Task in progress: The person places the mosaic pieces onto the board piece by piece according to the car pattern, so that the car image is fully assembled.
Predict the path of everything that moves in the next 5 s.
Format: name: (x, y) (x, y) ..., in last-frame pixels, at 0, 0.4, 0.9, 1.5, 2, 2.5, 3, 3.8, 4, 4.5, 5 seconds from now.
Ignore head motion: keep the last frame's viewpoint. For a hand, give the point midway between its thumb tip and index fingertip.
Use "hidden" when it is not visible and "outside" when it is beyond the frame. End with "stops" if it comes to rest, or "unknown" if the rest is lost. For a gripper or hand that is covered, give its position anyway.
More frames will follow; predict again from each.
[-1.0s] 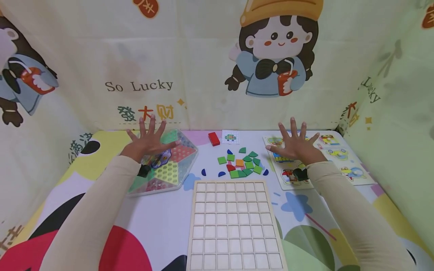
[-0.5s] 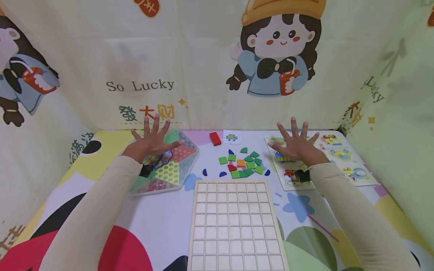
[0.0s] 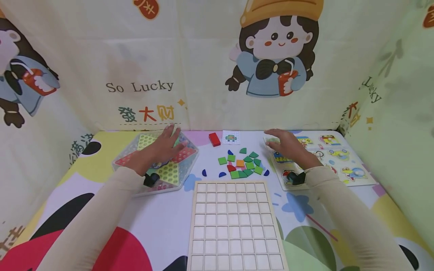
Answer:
dark green quarter-circle tile: (254, 155) (254, 155) (254, 155) (253, 155) (253, 155) (257, 151) (257, 152) (234, 175) (231, 178) (224, 196) (221, 208)
left hand: (180, 136) (192, 151) (197, 179) (203, 218) (202, 223) stops
right hand: (266, 139) (261, 147) (255, 153) (253, 156) (253, 155) (256, 150) (255, 152) (235, 176) (231, 180) (224, 195) (219, 208)

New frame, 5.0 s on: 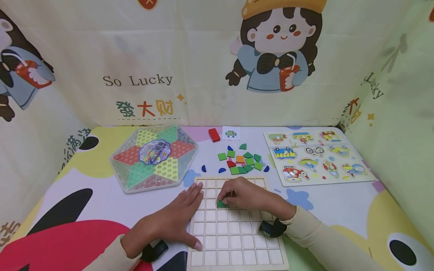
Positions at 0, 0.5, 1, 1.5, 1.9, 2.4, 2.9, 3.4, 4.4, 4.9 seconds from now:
right hand: (219, 205) (220, 206) (223, 199) (235, 188) (248, 176) (262, 165) (261, 164) (258, 165) stops

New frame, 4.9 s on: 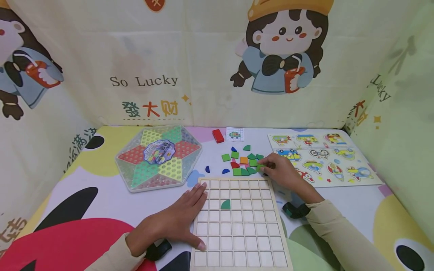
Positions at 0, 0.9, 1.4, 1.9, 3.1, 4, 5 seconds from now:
light green square tile: (260, 168) (251, 173) (246, 182) (240, 191) (235, 205) stops
right hand: (261, 167) (251, 173) (246, 181) (240, 191) (233, 204) (240, 188) (256, 170)

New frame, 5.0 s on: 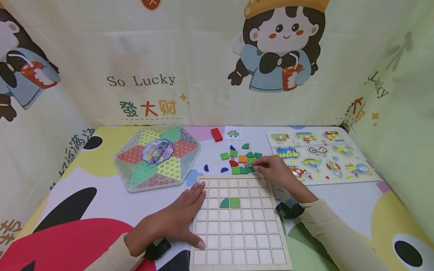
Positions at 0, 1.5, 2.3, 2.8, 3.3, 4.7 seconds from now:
dark green quarter-circle tile: (250, 169) (250, 168) (252, 170) (246, 183) (242, 193) (245, 203)
right hand: (254, 168) (248, 170) (253, 170) (246, 182) (242, 193) (244, 202)

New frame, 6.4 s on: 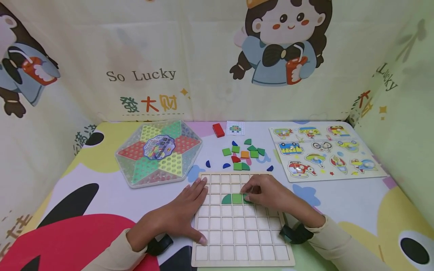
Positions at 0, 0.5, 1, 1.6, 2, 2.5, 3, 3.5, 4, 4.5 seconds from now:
right hand: (243, 197) (246, 184) (252, 171) (261, 163) (265, 154) (264, 149) (262, 150) stops

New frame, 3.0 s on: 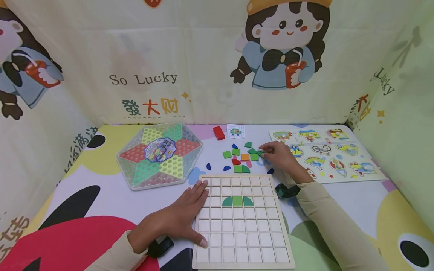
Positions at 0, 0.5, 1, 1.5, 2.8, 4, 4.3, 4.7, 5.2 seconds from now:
dark green quarter-circle tile: (260, 154) (261, 153) (261, 154) (261, 153) (250, 161) (229, 188) (225, 194) (219, 206) (215, 217)
right hand: (262, 153) (262, 154) (261, 155) (260, 153) (250, 162) (230, 188) (225, 196) (219, 208) (213, 217)

